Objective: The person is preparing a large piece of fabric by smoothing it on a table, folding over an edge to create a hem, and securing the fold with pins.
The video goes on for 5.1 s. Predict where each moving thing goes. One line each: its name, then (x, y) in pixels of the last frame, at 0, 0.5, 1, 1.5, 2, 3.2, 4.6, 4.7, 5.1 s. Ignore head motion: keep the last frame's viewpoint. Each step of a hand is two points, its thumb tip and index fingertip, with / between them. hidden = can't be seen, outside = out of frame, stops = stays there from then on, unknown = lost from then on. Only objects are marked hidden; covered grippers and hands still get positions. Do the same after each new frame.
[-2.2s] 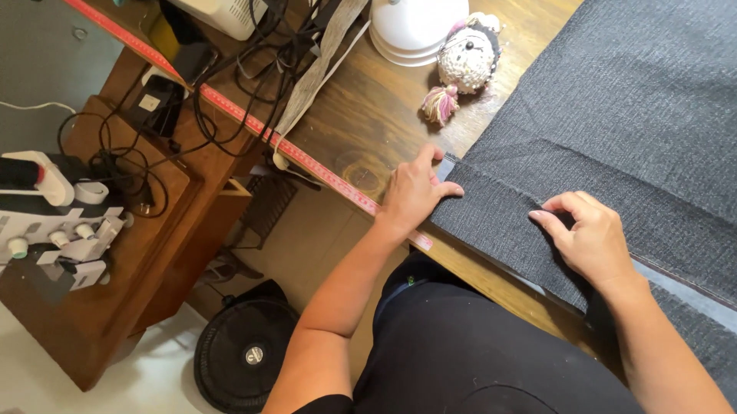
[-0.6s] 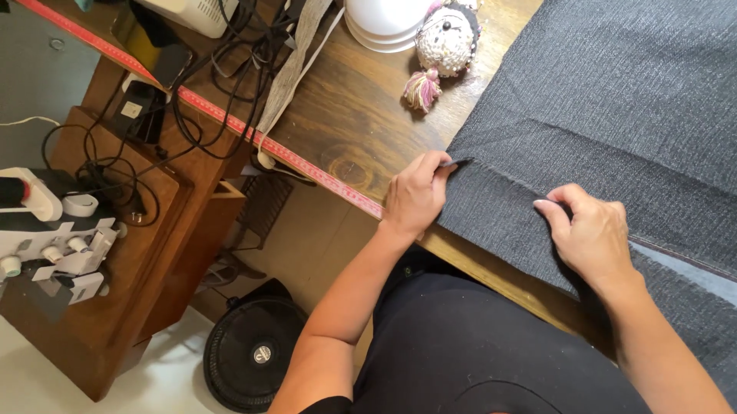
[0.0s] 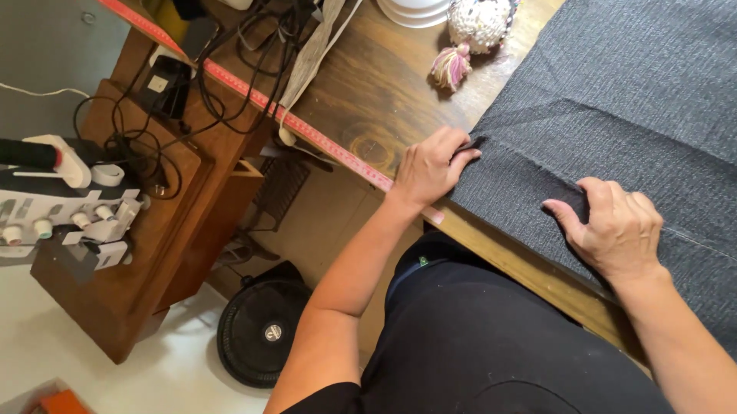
long dark grey fabric strip: (564, 236) (596, 254) (606, 256) (620, 265) (620, 265) (620, 265) (623, 258) (622, 257) (628, 260)
small sewing pin: hidden hidden hidden hidden hidden (502, 42) (505, 167) (505, 166) (500, 163)
left hand: (477, 152)/(462, 150) (474, 155)/(463, 149) (475, 154)/(462, 148) (491, 197)/(512, 172) (494, 192)/(491, 155) (520, 222)/(493, 153) (489, 145)/(485, 139) (490, 143)/(487, 127) (489, 137)/(492, 118)
right hand: (547, 200)/(586, 186) (503, 229)/(486, 211) (494, 246)/(474, 214) (495, 244)/(485, 223) (494, 244)/(482, 216) (509, 33)/(518, 38) (509, 160)/(514, 165) (510, 160)/(514, 165) (505, 159)/(518, 158)

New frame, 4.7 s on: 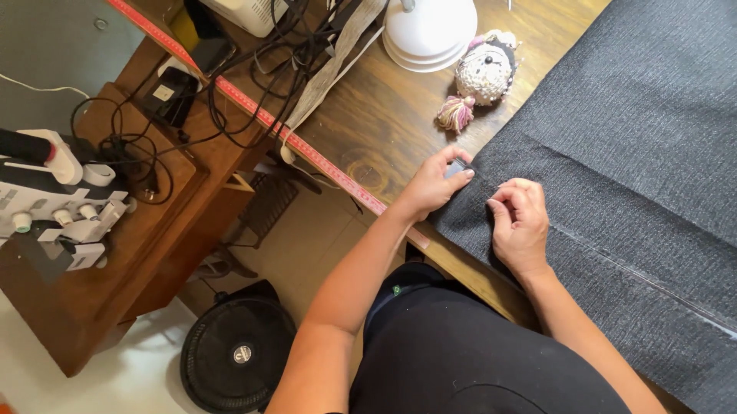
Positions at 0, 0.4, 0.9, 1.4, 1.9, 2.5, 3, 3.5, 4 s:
large dark grey fabric: (651, 149) (651, 149) (651, 149) (651, 149) (651, 149) (710, 156) outside stops
long dark grey fabric strip: (587, 293) (593, 298) (621, 329) (621, 329) (635, 340) outside stops
left hand: (474, 178)/(472, 163) (474, 173)/(478, 157) (525, 309)/(563, 242) (552, 304)/(576, 235) (558, 281)/(571, 229) (551, 266)/(561, 224) (558, 276)/(564, 224) (564, 287)/(557, 229) (564, 284)/(558, 226)
right hand: (491, 194)/(495, 199) (487, 194)/(499, 194) (606, 336)/(612, 340) outside outside outside outside outside outside

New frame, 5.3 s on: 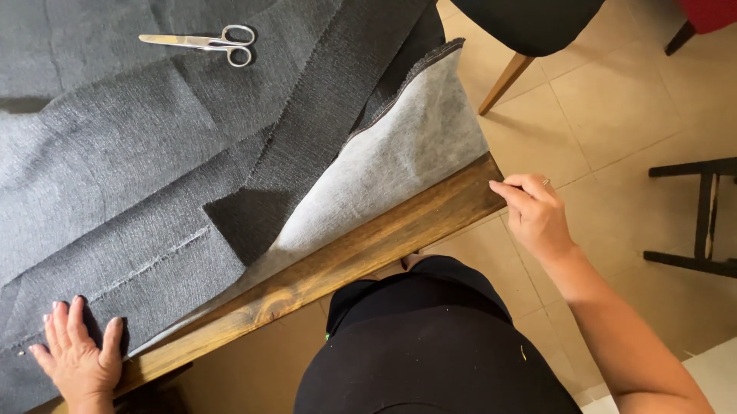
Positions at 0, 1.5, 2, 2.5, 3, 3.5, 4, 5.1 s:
large dark grey fabric: (161, 121) (161, 121) (161, 121) (161, 121) (161, 121) (161, 121) (175, 112) hidden
right hand: (513, 186)/(494, 187) outside outside outside outside (434, 300)/(432, 293) (482, 64)/(457, 64) unknown

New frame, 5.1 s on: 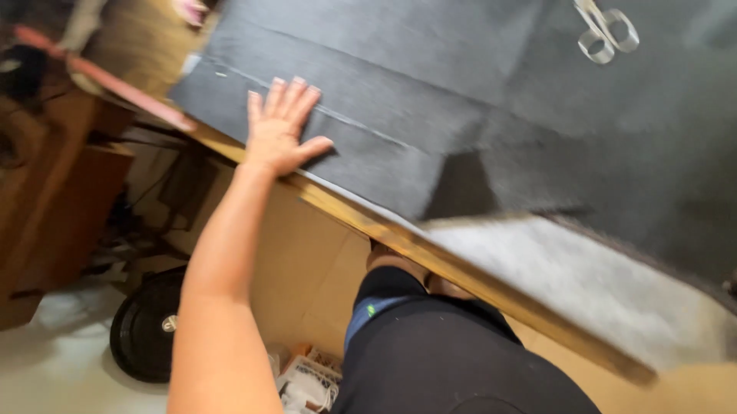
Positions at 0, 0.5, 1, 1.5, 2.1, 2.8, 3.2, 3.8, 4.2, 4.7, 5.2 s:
large dark grey fabric: hidden hidden outside outside (449, 51) (449, 51) (449, 51) (449, 51) (449, 51) (449, 51) (357, 27)
long dark grey fabric strip: (461, 190) (461, 190) (461, 190) (461, 190) (460, 162) (422, 175) (443, 180) (424, 167) (430, 167) (384, 144) (368, 147)
left hand: (328, 143)/(315, 92) (264, 3)/outside outside outside (327, 150)/(338, 82) (321, 155)/(330, 96) (324, 150)/(327, 92) (330, 98)/(318, 97) (301, 80)/(294, 78) (193, 61)/(177, 56) (177, 57)/(165, 64)

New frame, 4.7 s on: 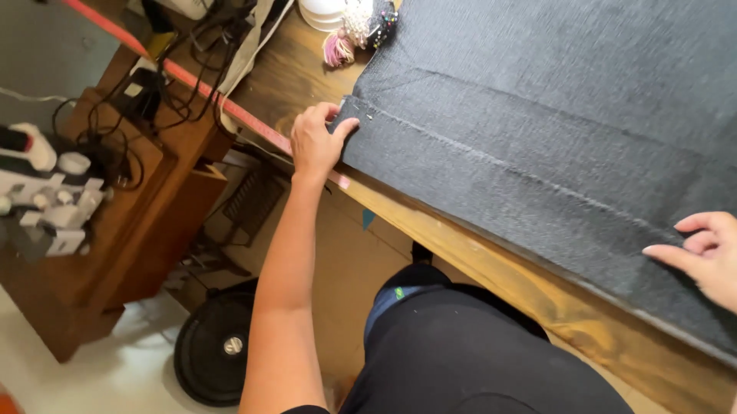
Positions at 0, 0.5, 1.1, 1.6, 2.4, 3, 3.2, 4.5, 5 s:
large dark grey fabric: (576, 86) (569, 106) (563, 109) (563, 109) (563, 109) (563, 109) (563, 109) (676, 21) (695, 34)
long dark grey fabric strip: (564, 230) (549, 232) (551, 244) (538, 219) (554, 236) (600, 245) (592, 248) (577, 258) (583, 281)
left hand: (355, 121)/(337, 113) (341, 116)/(328, 124) (428, 185)/(435, 135) (430, 163)/(440, 134) (474, 197)/(499, 165) (538, 209)/(527, 190) (544, 209)/(526, 187) (542, 220)/(582, 205) (546, 212)/(574, 224)
right hand: (652, 250)/(681, 228) (652, 261)/(660, 263) (643, 273)/(662, 275) (519, 258)/(510, 231) (527, 251)/(518, 253) (568, 278)/(566, 270) (655, 340)/(644, 336) outside outside

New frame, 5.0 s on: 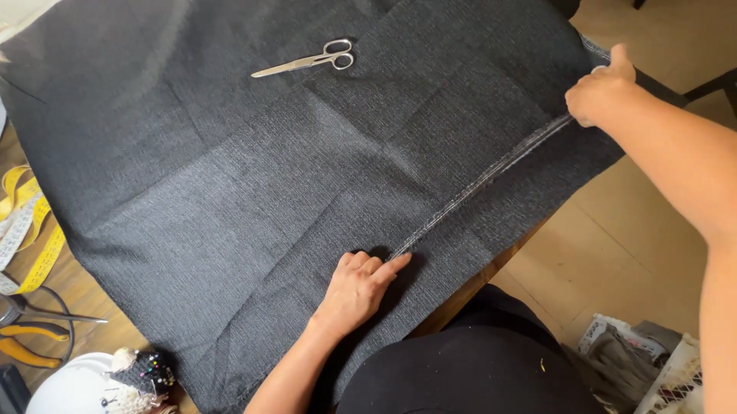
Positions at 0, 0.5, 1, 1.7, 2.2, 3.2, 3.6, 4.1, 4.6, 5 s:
large dark grey fabric: (282, 155) (284, 149) (284, 129) (300, 118) (305, 134) stops
long dark grey fabric strip: (455, 253) (461, 241) (495, 204) (495, 209) (495, 209) (477, 216) (476, 215) (468, 225) (471, 215) (436, 258)
left hand: (390, 272)/(406, 255) (419, 316)/(414, 254) (486, 256)/(481, 208) (487, 248)/(491, 205) (499, 264)/(491, 203) (483, 259)/(497, 222) (462, 237)/(448, 201) (421, 232)/(402, 235) (409, 246)/(399, 240) (287, 358)/(271, 360)
right hand: (603, 106)/(596, 129) (601, 92)/(587, 109) (598, 70)/(590, 80) (622, 43)/(610, 49) (573, 143)/(568, 109) (569, 100)/(564, 99) (579, 101)/(567, 103) (565, 91)/(568, 95) (436, 239)/(413, 215) (412, 250)/(409, 239)

